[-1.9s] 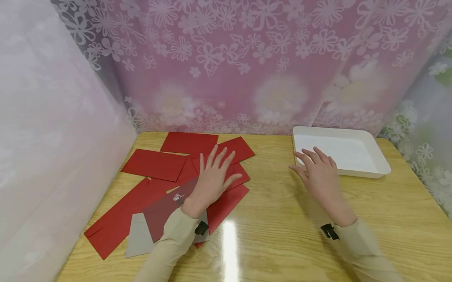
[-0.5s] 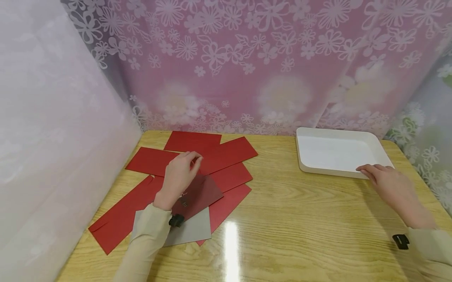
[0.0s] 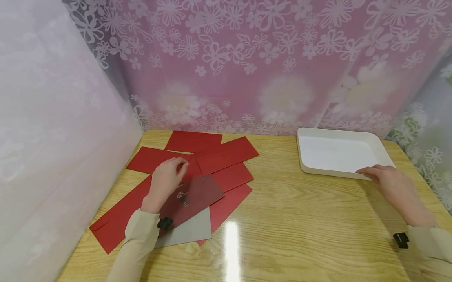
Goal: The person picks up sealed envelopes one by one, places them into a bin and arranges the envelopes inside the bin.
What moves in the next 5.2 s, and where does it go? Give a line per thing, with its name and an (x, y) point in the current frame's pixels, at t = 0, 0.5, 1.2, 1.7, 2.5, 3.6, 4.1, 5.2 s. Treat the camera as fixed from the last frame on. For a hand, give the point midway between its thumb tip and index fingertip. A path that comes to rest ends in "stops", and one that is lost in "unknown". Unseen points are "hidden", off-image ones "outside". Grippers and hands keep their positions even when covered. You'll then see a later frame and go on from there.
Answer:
white plastic tray: (344, 154) (344, 155) (342, 158) (339, 160) (334, 166) (323, 170) (316, 171) (303, 170)
maroon envelope with flower design: (186, 204) (186, 204) (186, 204) (185, 205) (186, 205) (184, 205) (182, 208) (181, 211)
left hand: (193, 166) (186, 177) (186, 191) (186, 194) (185, 195) (184, 197) (182, 192) (182, 192)
right hand: (365, 174) (367, 175) (365, 178) (361, 181) (358, 190) (347, 194) (339, 196) (323, 194)

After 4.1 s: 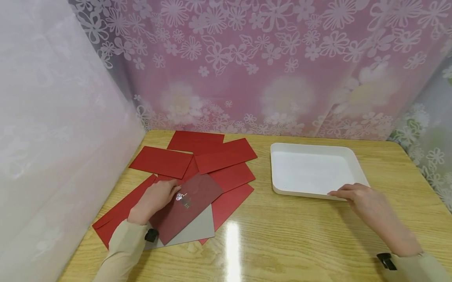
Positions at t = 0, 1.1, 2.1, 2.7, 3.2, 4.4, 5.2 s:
white plastic tray: (318, 171) (305, 170) stops
maroon envelope with flower design: (185, 206) (183, 209) (181, 202) (175, 201) (179, 193) (285, 137) (299, 165)
left hand: (184, 191) (184, 191) (184, 185) (180, 183) (179, 174) (284, 119) (305, 150)
right hand: (340, 196) (325, 194) (327, 193) (325, 197) (328, 196) stops

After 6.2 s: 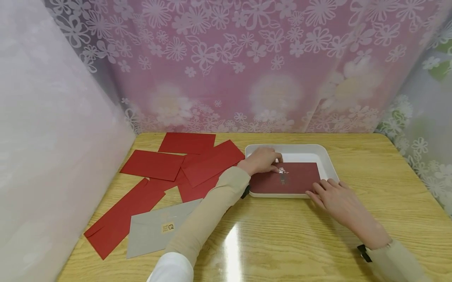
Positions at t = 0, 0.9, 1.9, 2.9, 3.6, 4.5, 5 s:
gray envelope with gold sticker: (167, 227) (167, 227) (167, 227) (167, 227) (171, 221) (185, 192) (209, 170)
left hand: (285, 168) (277, 158) (180, 200) (174, 214) (175, 203) (188, 176) (212, 151)

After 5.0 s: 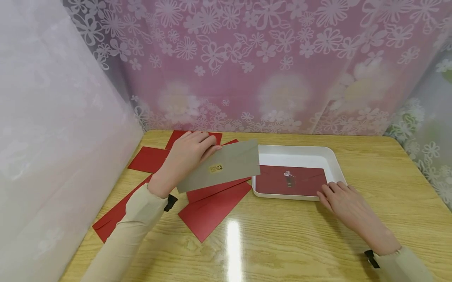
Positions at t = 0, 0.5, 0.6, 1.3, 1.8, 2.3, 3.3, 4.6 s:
gray envelope with gold sticker: (218, 168) (267, 153) (276, 151) (299, 162) (293, 177) (291, 182) stops
left hand: (221, 149) (273, 133) (281, 133) (306, 147) (299, 161) (285, 170) (259, 147) (141, 188)

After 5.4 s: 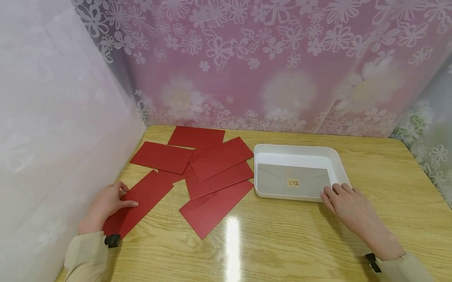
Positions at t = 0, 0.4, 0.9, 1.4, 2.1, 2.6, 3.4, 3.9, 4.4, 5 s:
red envelope: (136, 204) (136, 206) (140, 204) (147, 193) (172, 174) (201, 162) (276, 150) (305, 151) (304, 166) (298, 177)
left hand: (137, 199) (138, 199) (139, 188) (145, 179) (173, 159) (204, 147) (278, 133) (311, 131) (309, 151) (303, 163)

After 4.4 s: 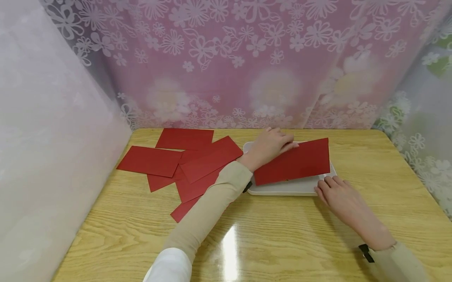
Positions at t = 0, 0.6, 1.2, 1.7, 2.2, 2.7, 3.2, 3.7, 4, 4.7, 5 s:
red envelope: (292, 162) (287, 173) (285, 178) stops
red envelope: (210, 159) (210, 159) (210, 159) (210, 159) (210, 159) (210, 159) (209, 161) (209, 157) (207, 157) (202, 148) (207, 140)
left hand: (296, 147) (291, 159) (280, 163) (269, 141) (227, 140) (205, 153) (203, 159) (202, 155) (201, 147) (199, 133) (203, 126)

